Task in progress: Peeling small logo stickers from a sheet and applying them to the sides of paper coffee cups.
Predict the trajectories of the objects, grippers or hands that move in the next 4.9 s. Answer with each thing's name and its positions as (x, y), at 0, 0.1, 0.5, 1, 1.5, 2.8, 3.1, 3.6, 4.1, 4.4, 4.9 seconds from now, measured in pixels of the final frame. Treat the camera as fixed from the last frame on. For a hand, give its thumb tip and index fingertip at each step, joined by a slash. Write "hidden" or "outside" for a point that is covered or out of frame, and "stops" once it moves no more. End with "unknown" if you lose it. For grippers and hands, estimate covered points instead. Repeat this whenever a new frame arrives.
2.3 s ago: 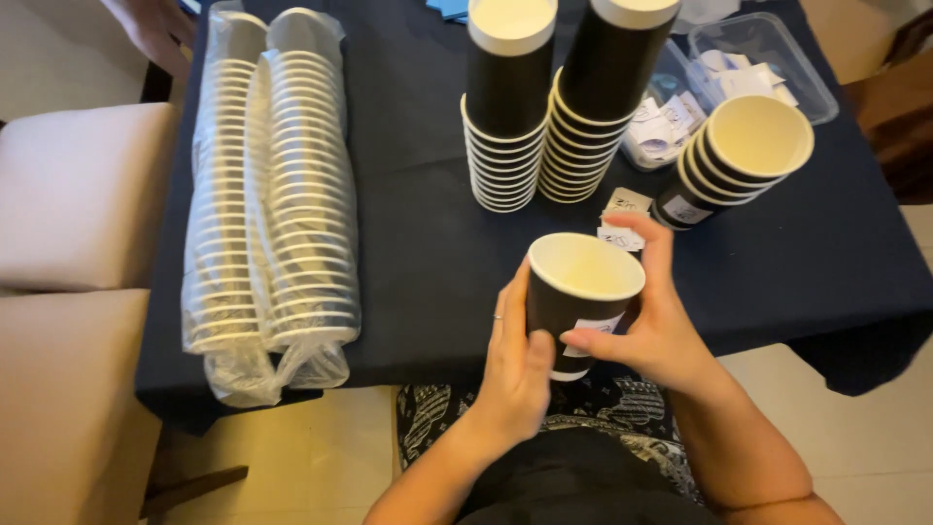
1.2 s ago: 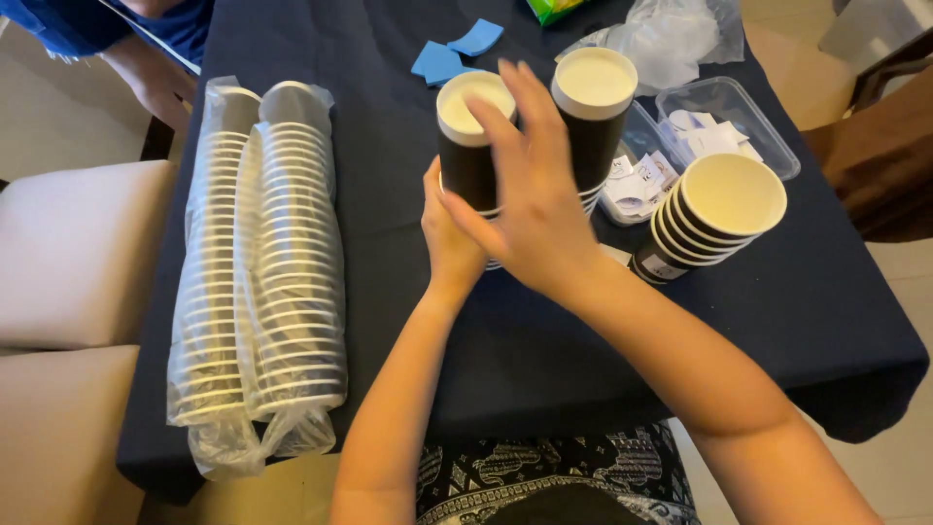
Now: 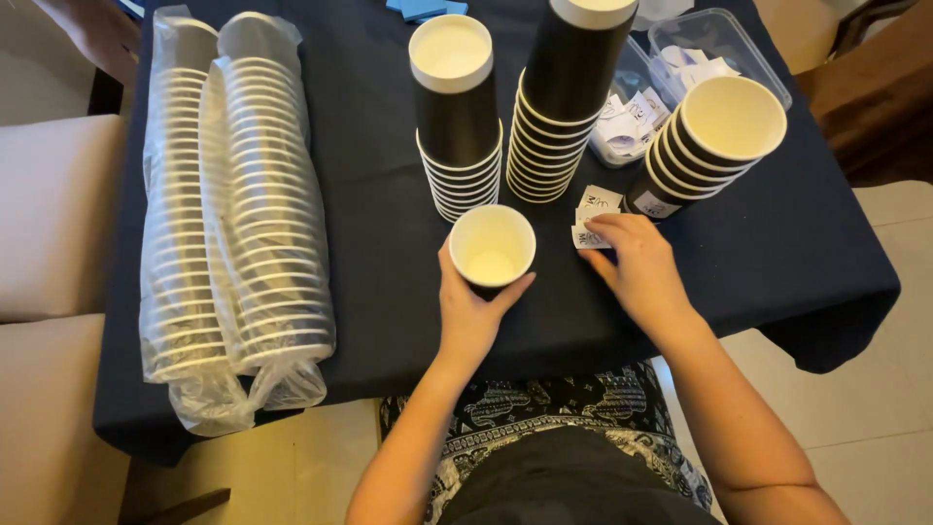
white MC logo sticker: (589, 236) (585, 235) (574, 297) (532, 308) (523, 315) (524, 324) (526, 324) (526, 325) (556, 320) (520, 326) (479, 286)
left hand: (531, 279)/(461, 228) (533, 282)/(456, 232) (523, 347)/(534, 309) (538, 340)/(520, 312) (535, 345)/(513, 316) (539, 359)/(514, 326) (540, 359)/(515, 326) (542, 358)/(516, 326) (553, 350)/(552, 330) (489, 328)/(494, 328) (456, 316)/(448, 303)
right hand: (585, 251)/(588, 229) (583, 252)/(582, 237) (590, 310)/(577, 304) (559, 341)/(561, 326) (555, 346)/(545, 340) (558, 352)/(550, 345) (560, 354)/(552, 347) (560, 351)/(552, 347) (565, 355)/(563, 349) (583, 329)/(580, 325) (877, 22)/(870, 19)

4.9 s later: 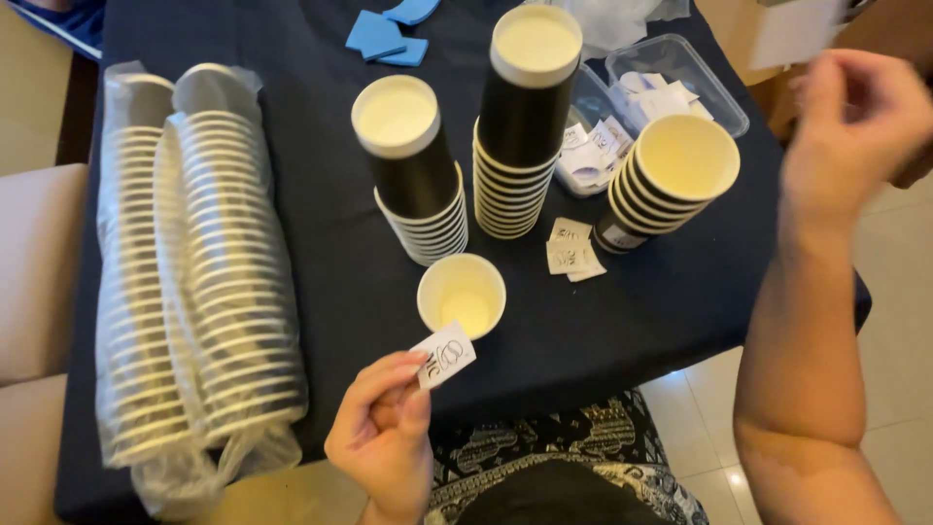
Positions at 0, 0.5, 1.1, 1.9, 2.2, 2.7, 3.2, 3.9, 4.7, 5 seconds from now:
black paper cup: (461, 298) (461, 298) (461, 298) (469, 317) (494, 336) (497, 341) (494, 347) (487, 352) (506, 365) (490, 367)
white MC logo sticker: (443, 354) (477, 336) (557, 338) (549, 299) (553, 334) (512, 356) (508, 357) (499, 361) (522, 371) (490, 367)
left hand: (421, 389)/(413, 373) (493, 370)/(453, 366) (490, 375)/(436, 382) (457, 329)/(443, 279) (456, 342)/(492, 315) (461, 347)/(477, 297) (488, 366)/(480, 306) (476, 359)/(475, 309) (487, 380)/(472, 317) (443, 369)/(465, 320)
right hand: (824, 57)/(817, 55) (811, 111)/(797, 108) (576, 335)/(588, 333) (503, 397)/(571, 309) (575, 337)/(580, 325) (525, 342)/(537, 349) (519, 346)/(530, 351) (513, 348)/(526, 354) (495, 355)/(564, 351) (502, 380)/(551, 352)

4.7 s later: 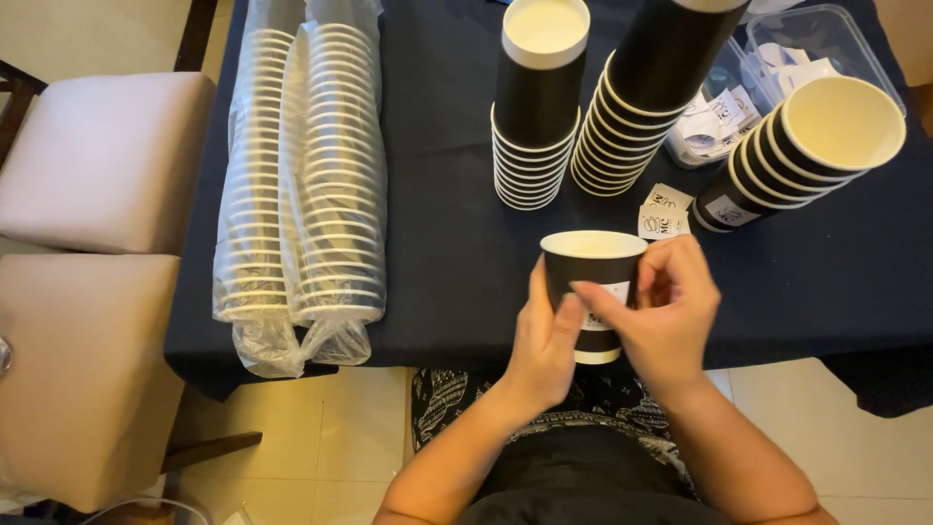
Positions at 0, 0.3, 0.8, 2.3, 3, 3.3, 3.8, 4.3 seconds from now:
black paper cup: (592, 292) (572, 294) (565, 292) (847, 122) stops
white MC logo sticker: (604, 303) (569, 297) (572, 309) hidden hidden hidden hidden hidden
white MC logo sticker: (660, 223) (660, 223) (660, 223) (660, 223) (611, 259) (584, 299) (574, 296) (571, 303)
left hand: (571, 301)/(561, 247) (525, 288)/(550, 251) (566, 335)/(537, 248) (631, 230)/(650, 215) (592, 257)/(604, 261) (568, 294)/(593, 295) (558, 312)/(580, 300) (597, 332)/(583, 297)
right hand: (580, 283)/(650, 292) (578, 312)/(634, 294) (562, 324)/(621, 291) (833, 159)/outside (657, 260)/(654, 249) (601, 306)/(602, 290) (601, 306)/(599, 306) (605, 326)/(603, 323)

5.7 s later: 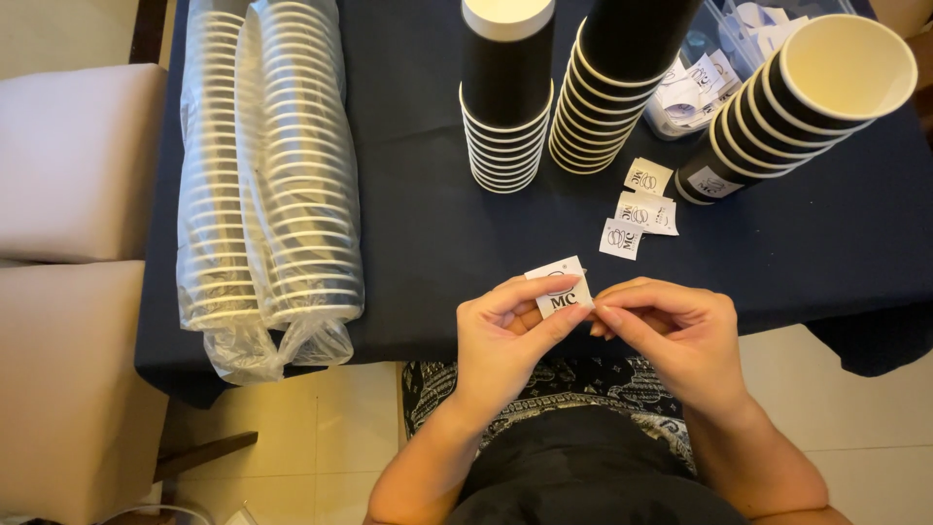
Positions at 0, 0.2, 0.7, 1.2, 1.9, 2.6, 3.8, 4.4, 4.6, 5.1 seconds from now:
white MC logo sticker: (558, 287) (558, 287) (558, 288) (558, 289) (558, 288) (558, 288) (560, 288) (587, 278) stops
left hand: (587, 313)/(573, 278) (585, 313)/(571, 279) (587, 313)/(573, 279) (587, 315)/(573, 280) (586, 312)/(571, 278) (586, 312)/(574, 278) (588, 312)/(576, 278) (595, 309)/(596, 294) (593, 308)/(595, 293) (586, 300)/(595, 300)

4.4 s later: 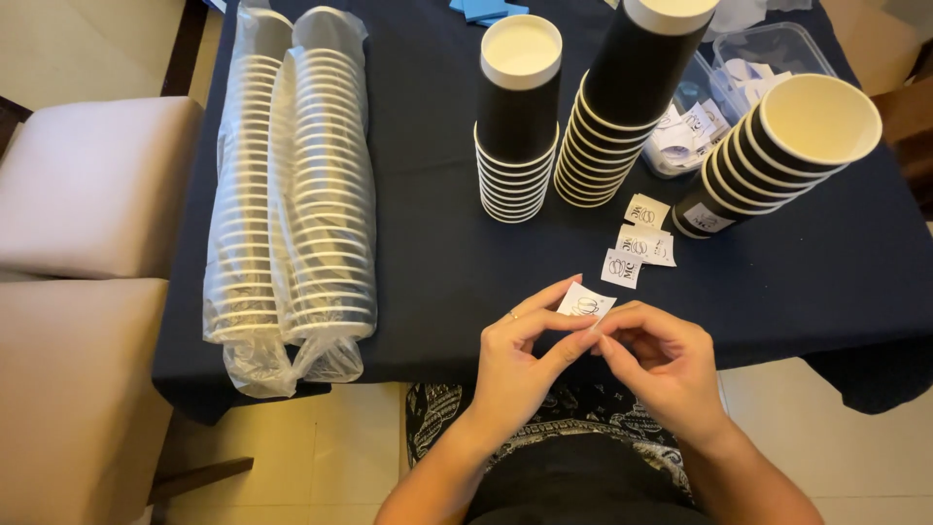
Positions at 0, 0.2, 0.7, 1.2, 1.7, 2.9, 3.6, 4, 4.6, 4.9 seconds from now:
white MC logo sticker: (586, 306) (585, 305) (588, 308) (596, 296) (580, 275) (580, 280) (594, 301) (569, 311) (535, 295) (548, 290)
left hand: (593, 335)/(595, 321) (591, 334)/(593, 320) (585, 327)/(593, 327) (580, 320)/(595, 307) (568, 323)/(587, 295) (574, 330)/(590, 302) (587, 334)/(586, 315) (558, 321)/(562, 319) (511, 322)/(504, 301) (539, 326)/(512, 295)
right hand: (600, 340)/(594, 336) (601, 341)/(595, 335) (599, 338)/(596, 338) (597, 338)/(595, 319) (604, 330)/(599, 309) (599, 329)/(601, 319) (592, 336)/(590, 329) (595, 341)/(595, 338) outside (872, 130)/(865, 119)

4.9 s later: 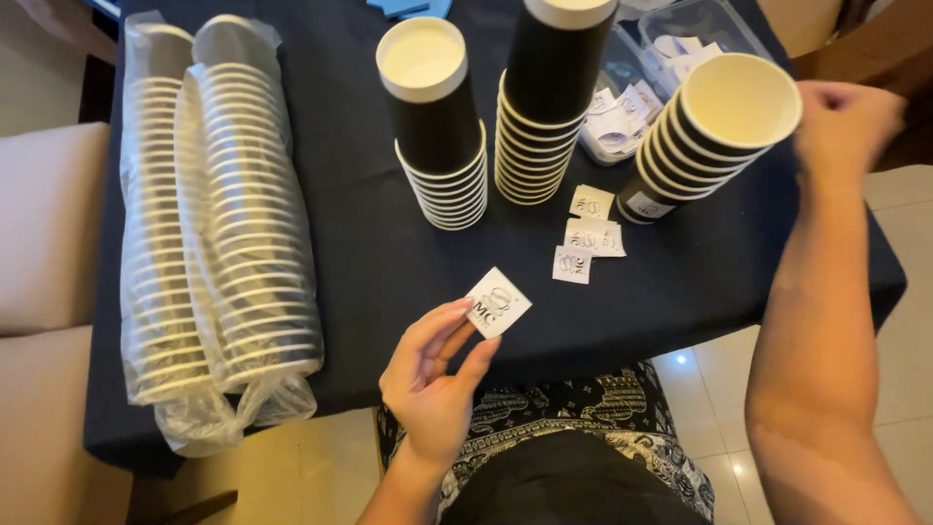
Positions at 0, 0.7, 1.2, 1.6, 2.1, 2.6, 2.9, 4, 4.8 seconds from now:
black paper cup: (430, 95) (430, 95) (433, 92) (450, 51) (548, 331) (527, 307) (496, 279) (507, 306) (520, 312)
white MC logo sticker: (497, 302) (528, 254) outside (464, 61) (624, 175) (584, 212) (630, 250) (645, 277) (549, 338)
left hand: (493, 341)/(460, 313) (515, 322)/(461, 301) (486, 151)/(435, 110) (482, 185)/(419, 108) (514, 335)/(501, 263) (561, 381)/(484, 288) (490, 351)/(455, 265) (516, 343)/(484, 256) (481, 310)/(495, 259)
right hand: (804, 93)/(797, 83) (550, 251)/(561, 257) (390, 99)/(410, 12) (397, 66)/outside (644, 320)/(638, 195) (592, 297)/(595, 245) (528, 366)/(626, 275) (656, 276)/(638, 288) (566, 318)/(575, 328)

